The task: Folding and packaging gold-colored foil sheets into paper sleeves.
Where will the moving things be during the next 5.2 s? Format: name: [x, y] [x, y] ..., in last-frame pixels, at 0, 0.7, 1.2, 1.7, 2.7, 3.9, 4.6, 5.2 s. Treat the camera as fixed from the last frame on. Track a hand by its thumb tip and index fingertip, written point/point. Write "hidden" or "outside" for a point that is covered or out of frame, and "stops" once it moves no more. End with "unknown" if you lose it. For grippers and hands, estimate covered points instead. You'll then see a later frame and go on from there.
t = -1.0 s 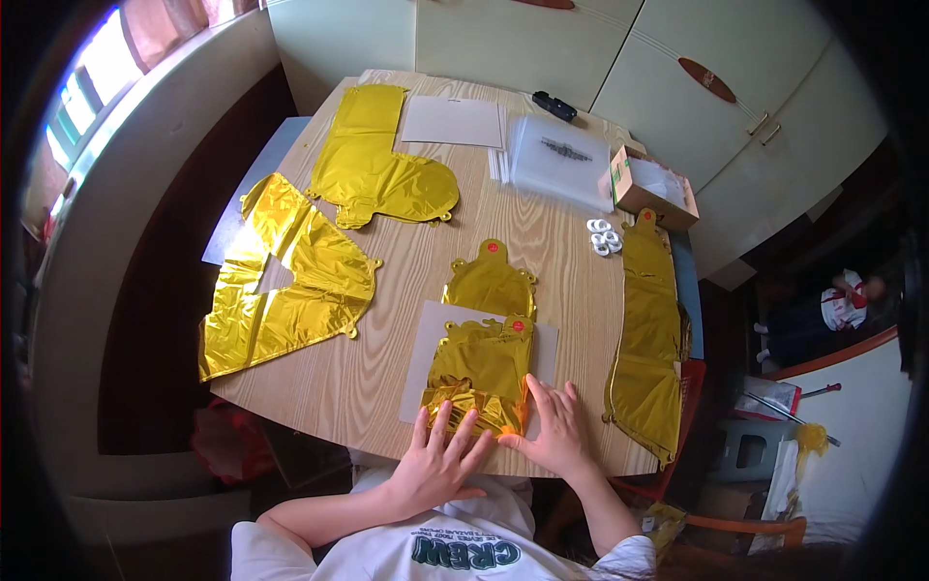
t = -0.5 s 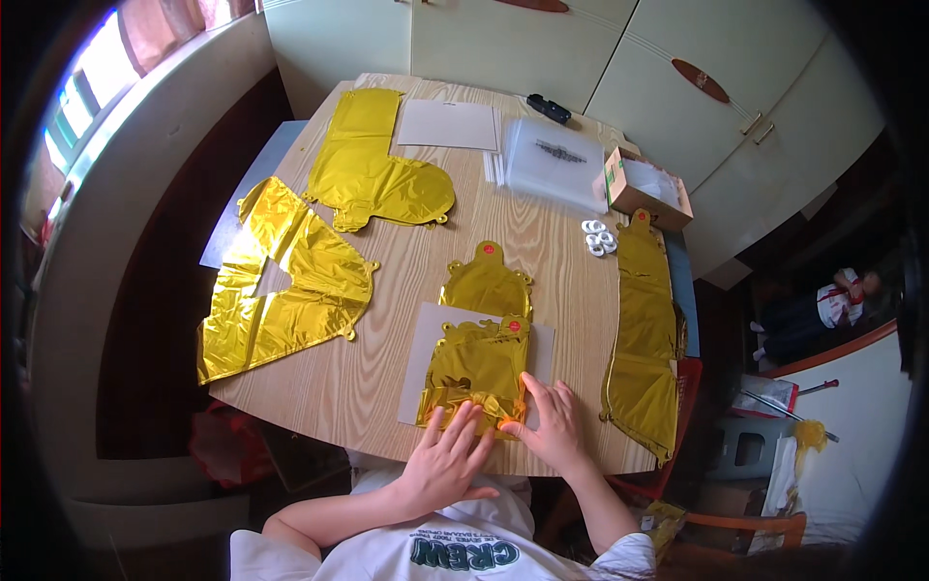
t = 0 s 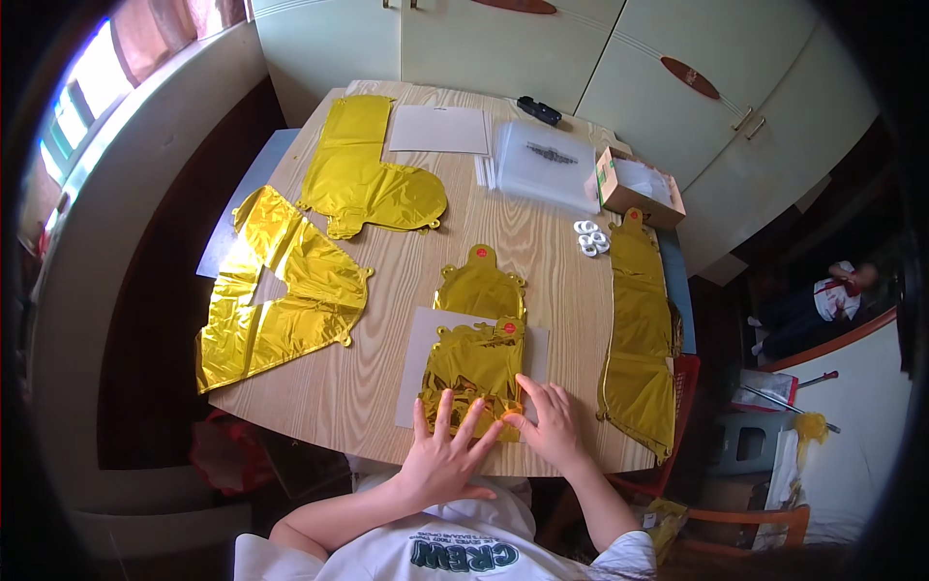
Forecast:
grey cardboard sheet with hang slot: [472, 372] [472, 372] [472, 372] [472, 372] [474, 372] [606, 303] [594, 323] [594, 323]
right hand: [505, 418]/[522, 375] [511, 412]/[523, 365] [513, 403]/[521, 358] [510, 413]/[509, 383] [512, 346]/[530, 300] [674, 304]/[676, 293] [507, 427]/[500, 399] [508, 386]/[512, 347]

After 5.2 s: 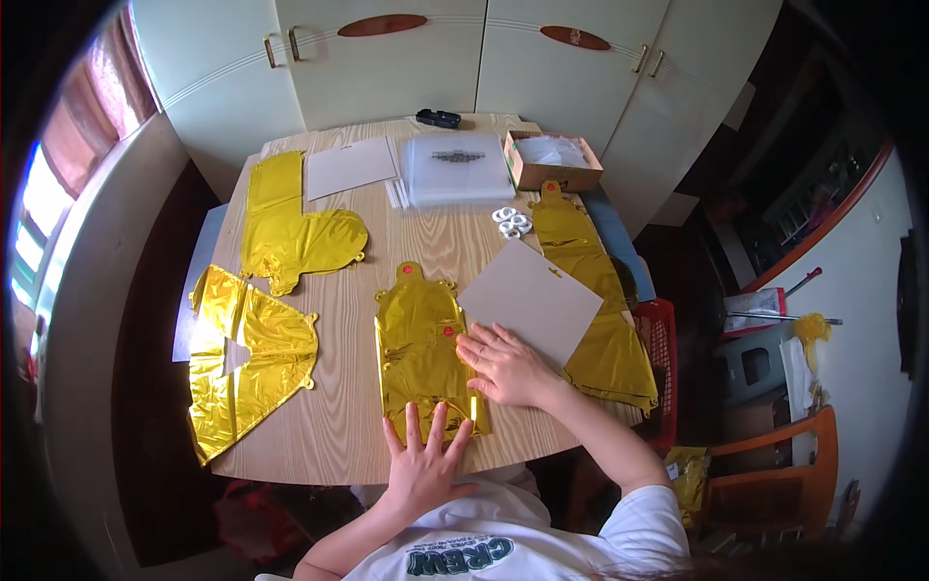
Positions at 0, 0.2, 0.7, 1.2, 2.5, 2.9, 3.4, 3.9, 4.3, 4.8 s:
right hand: [470, 385]/[462, 347] [467, 368]/[462, 329] [476, 380]/[468, 359] [492, 424]/[485, 412] [505, 414]/[490, 404] [491, 378]/[481, 363] [476, 322]/[467, 307] [414, 414]/[392, 396] [404, 387]/[384, 373] [389, 354]/[373, 346]

